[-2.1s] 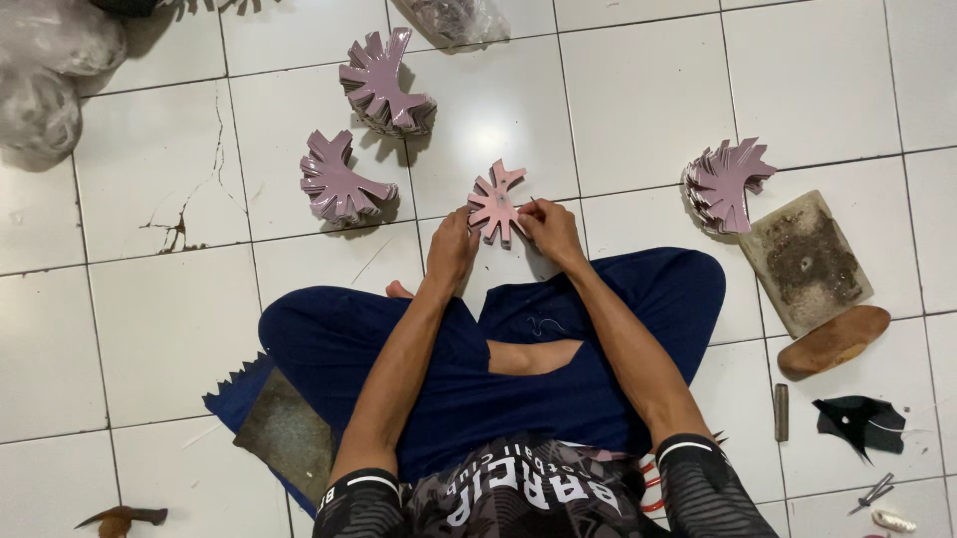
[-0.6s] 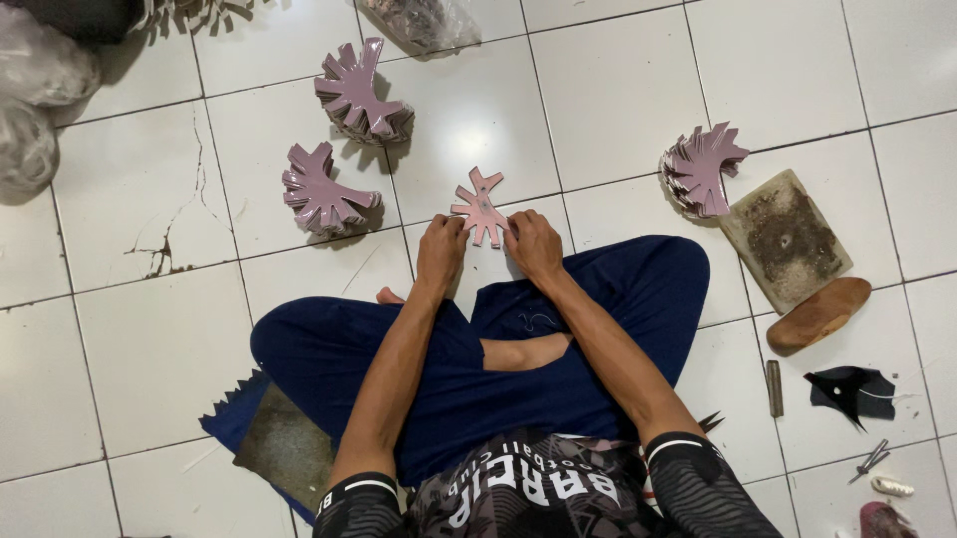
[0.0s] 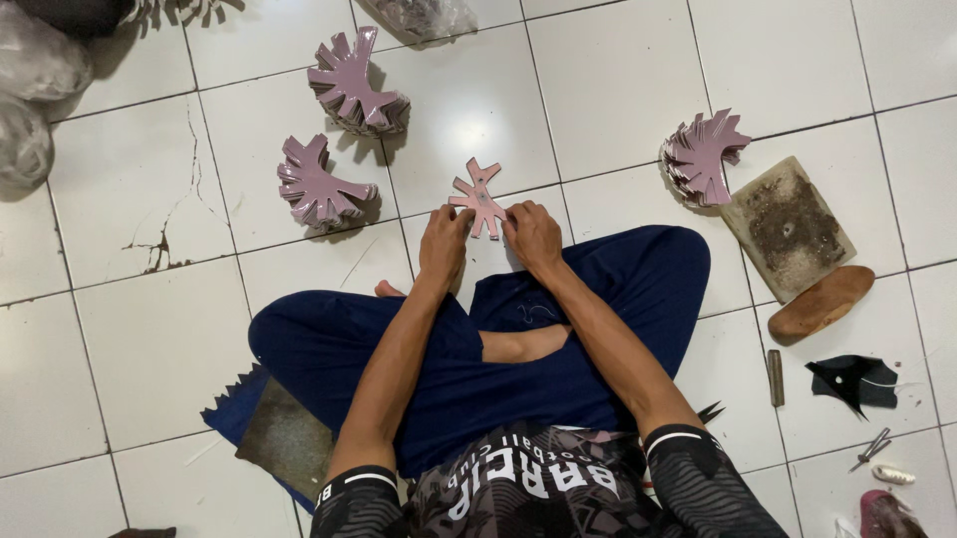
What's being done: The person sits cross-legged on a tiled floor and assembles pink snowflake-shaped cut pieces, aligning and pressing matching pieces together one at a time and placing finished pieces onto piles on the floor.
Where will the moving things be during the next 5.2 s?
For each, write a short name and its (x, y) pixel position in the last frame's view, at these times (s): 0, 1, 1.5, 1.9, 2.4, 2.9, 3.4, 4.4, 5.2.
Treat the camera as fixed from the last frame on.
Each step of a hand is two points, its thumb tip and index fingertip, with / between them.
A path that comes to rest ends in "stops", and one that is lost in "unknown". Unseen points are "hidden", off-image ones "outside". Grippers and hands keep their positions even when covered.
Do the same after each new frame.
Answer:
light pink snowflake-shaped template: (480, 199) (477, 195) (474, 186) (467, 181) (469, 177) (640, 133) (749, 136) (521, 161) (475, 209)
glossy mauve snowflake-shaped piece: hidden hidden hidden hidden hidden (643, 136) (751, 139) (704, 161) (704, 161)
glossy mauve snowflake-shaped piece: (316, 181) (316, 181) (316, 181) (316, 181) (316, 181) (316, 181) (316, 181) (327, 153) (475, 206)
thin marking pen: hidden (526, 190) (490, 188) (482, 162) (491, 182) hidden hidden (565, 172) hidden
left hand: (466, 226)/(472, 213) (478, 224)/(483, 203) (471, 224)/(481, 202) (468, 218)/(477, 192) (473, 217)/(477, 192) (505, 212)/(503, 197) (538, 223)/(536, 213) (313, 182)/(298, 177) (455, 233)/(447, 220)
right hand: (504, 222)/(509, 215) (540, 183)/(533, 185) (491, 187)/(487, 183) (485, 160)/(480, 158) (487, 189)/(491, 177) (651, 168)/(667, 157) (760, 158)/(771, 159) (543, 186)/(548, 179) (494, 221)/(501, 210)

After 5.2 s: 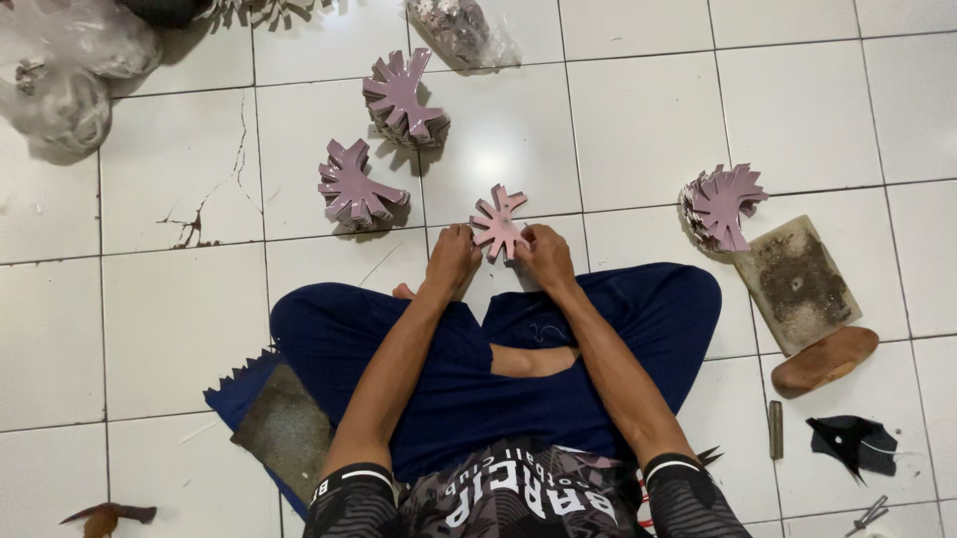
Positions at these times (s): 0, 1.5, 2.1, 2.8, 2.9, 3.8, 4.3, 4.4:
light pink snowflake-shaped template: (499, 224) (495, 223) (493, 226) (493, 227) (493, 227) (492, 220) (484, 209) (483, 207)
right hand: (517, 238)/(524, 229) (520, 247)/(523, 237) (519, 248)/(522, 240) (518, 247)/(521, 239) (518, 247)/(521, 239) (526, 207)/(520, 206) (495, 208)/(494, 205) (494, 207)/(498, 199)

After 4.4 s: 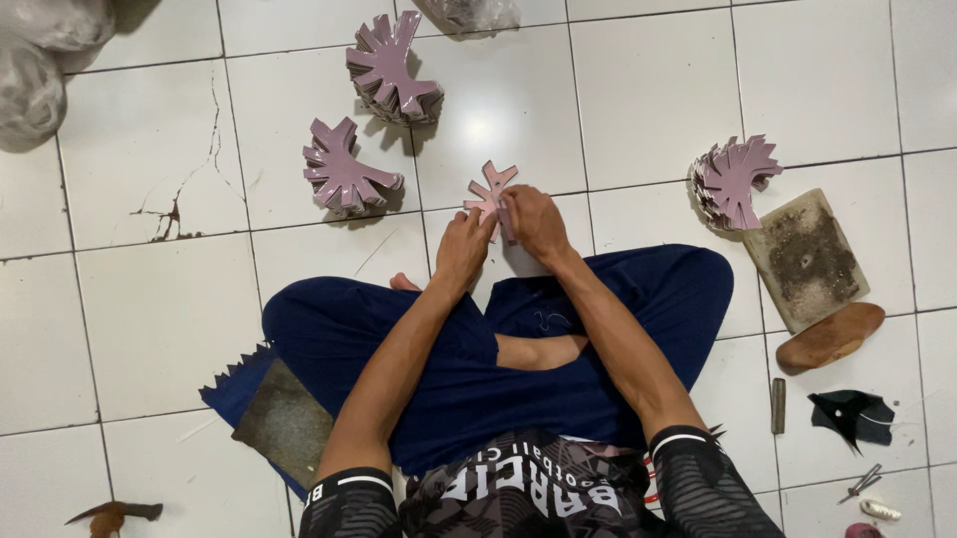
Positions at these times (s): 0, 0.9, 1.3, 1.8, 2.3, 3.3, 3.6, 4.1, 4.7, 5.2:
light pink snowflake-shaped template: (492, 197) (496, 196) (652, 177) (789, 183) (710, 143) (557, 176) (511, 207) (510, 212) stops
glossy mauve snowflake-shaped piece: (341, 166) (341, 166) (341, 166) (341, 166) (360, 160) (506, 206) (497, 206) hidden hidden hidden
left hand: (482, 235)/(492, 214) (481, 232)/(491, 211) (523, 242)/(521, 219) (548, 250)/(545, 242) (435, 207)/(430, 201) (489, 231)/(482, 224) (487, 235)/(479, 218) (485, 238)/(483, 225) stops
right hand: (506, 200)/(509, 190) (517, 215)/(523, 202) (662, 212)/(676, 204) (794, 205)/(807, 204) (720, 177)/(716, 174) (580, 204)/(576, 199) (531, 223)/(533, 220) (528, 233)/(534, 221) (528, 244)/(531, 228) (527, 243)/(530, 231)

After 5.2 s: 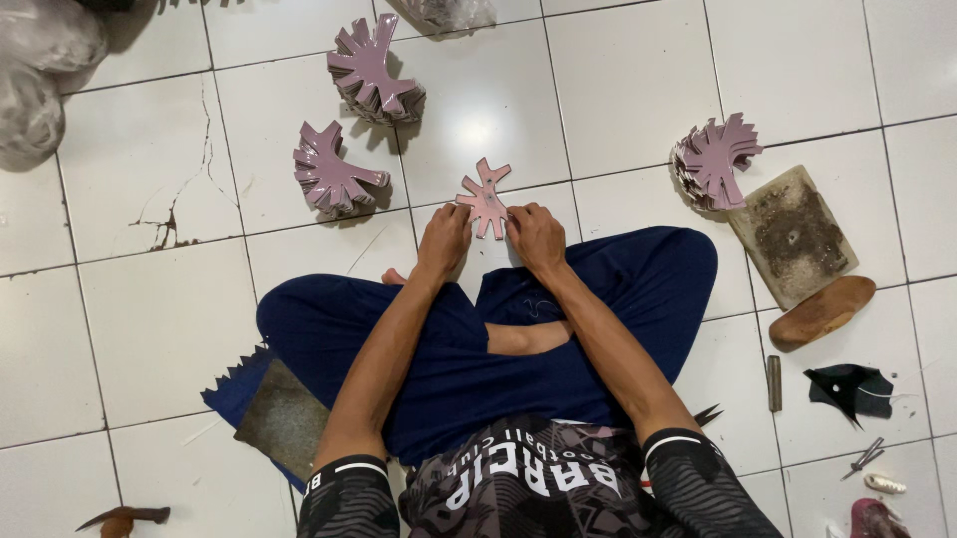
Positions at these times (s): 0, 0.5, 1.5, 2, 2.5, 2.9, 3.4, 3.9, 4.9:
light pink snowflake-shaped template: (486, 200) (488, 199) (488, 201) (489, 201) (492, 197) (486, 188) (480, 183) (478, 178) (743, 148)
thin marking pen: hidden hidden hidden hidden (544, 188) (501, 183) (491, 157) hidden hidden
left hand: (468, 222)/(469, 213) (475, 228)/(478, 215) (473, 231)/(476, 220) (471, 232)/(478, 221) (478, 230)/(488, 208) (472, 228)/(483, 202) (474, 220)/(478, 203) (468, 217)/(478, 194) (606, 200)/(613, 189)
right hand: (508, 222)/(510, 211) (513, 220)/(516, 211) (519, 226)/(523, 216) (518, 226)/(522, 220) (546, 182)/(540, 188) (504, 179)/(499, 182) (498, 153)/(492, 157) (478, 165)/(481, 158) (751, 175)/(758, 170)

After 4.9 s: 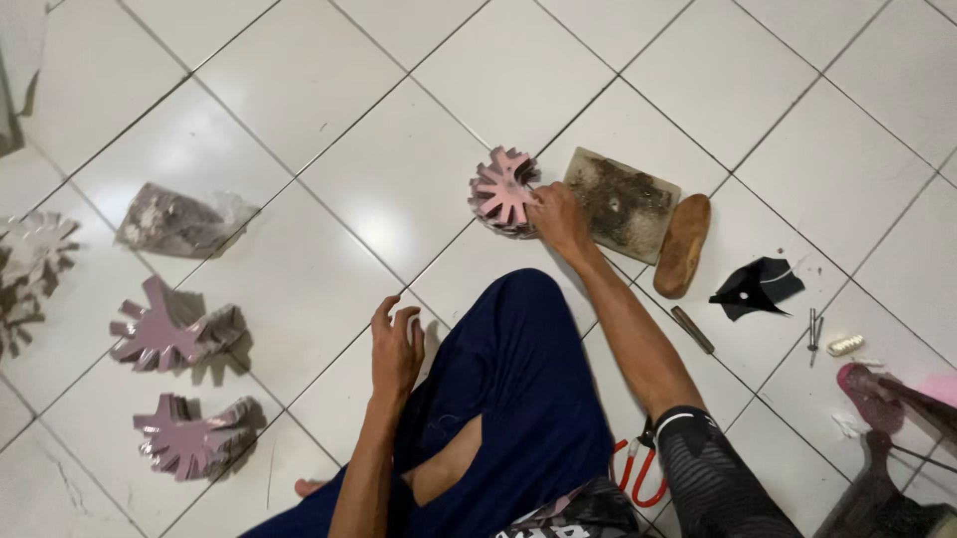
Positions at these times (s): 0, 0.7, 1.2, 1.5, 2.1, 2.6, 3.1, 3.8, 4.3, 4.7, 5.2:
light pink snowflake-shaped template: (507, 188) (628, 197) (635, 223) (613, 251) (356, 414) (301, 447) (350, 363) (321, 390) stops
glossy mauve snowflake-shaped piece: (179, 439) (179, 439) (179, 439) (179, 439) (179, 439) (166, 428) (273, 358) (345, 353) (350, 361) hidden hidden
left hand: (418, 321)/(416, 309) (621, 212)/(603, 189) (610, 222)/(608, 229) (576, 260)/(575, 263) (342, 442)/(348, 433) (118, 512)/(109, 518) (238, 451)/(218, 455) (328, 422)/(310, 415) (330, 420)/(320, 415) stops
right hand: (529, 205)/(534, 196) (633, 227)/(632, 227) (644, 248)/(637, 252) (635, 282)/(628, 281) (388, 435)/(385, 415) (333, 457)/(330, 436) (373, 389)/(377, 366) (350, 397)/(344, 382) (352, 402)/(345, 389) (352, 404)/(340, 391) (364, 399)/(356, 386)

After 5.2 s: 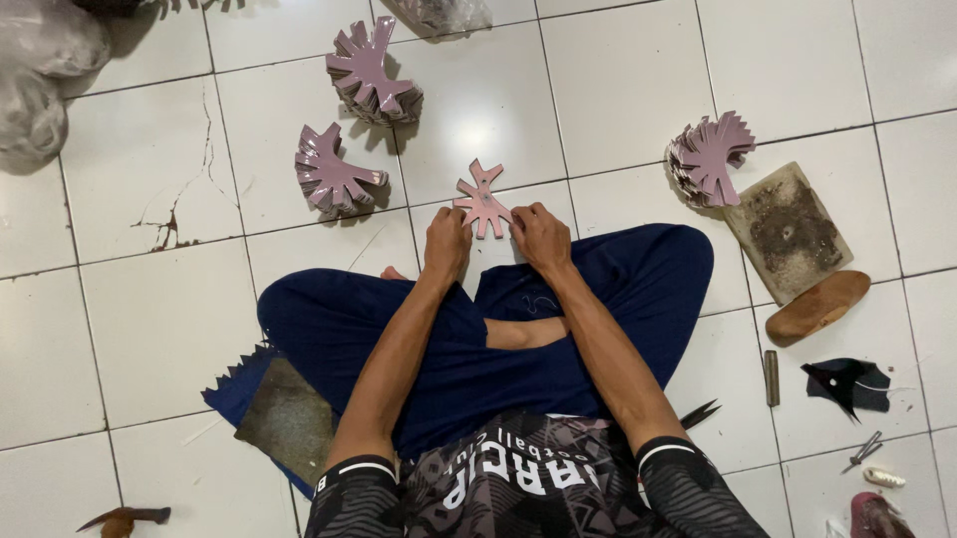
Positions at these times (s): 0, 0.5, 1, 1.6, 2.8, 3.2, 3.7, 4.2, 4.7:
light pink snowflake-shaped template: (483, 200) (486, 199) (487, 196) (486, 194) (475, 180) (471, 177) (467, 174) (501, 183) (745, 138)
left hand: (468, 225)/(464, 218) (471, 222)/(468, 212) (472, 220)/(470, 212) (468, 226)/(485, 203) (470, 222)/(486, 197) (467, 220)/(480, 193) (465, 215)/(478, 192) (483, 211)/(490, 189) (527, 211)/(528, 204)
right hand: (511, 225)/(513, 211) (514, 222)/(517, 211) (515, 221)/(518, 212) (515, 221)/(518, 212) (494, 180)/(492, 180) (482, 175)/(483, 170) (472, 158)/(474, 153) (518, 205)/(528, 195) (757, 163)/(771, 159)

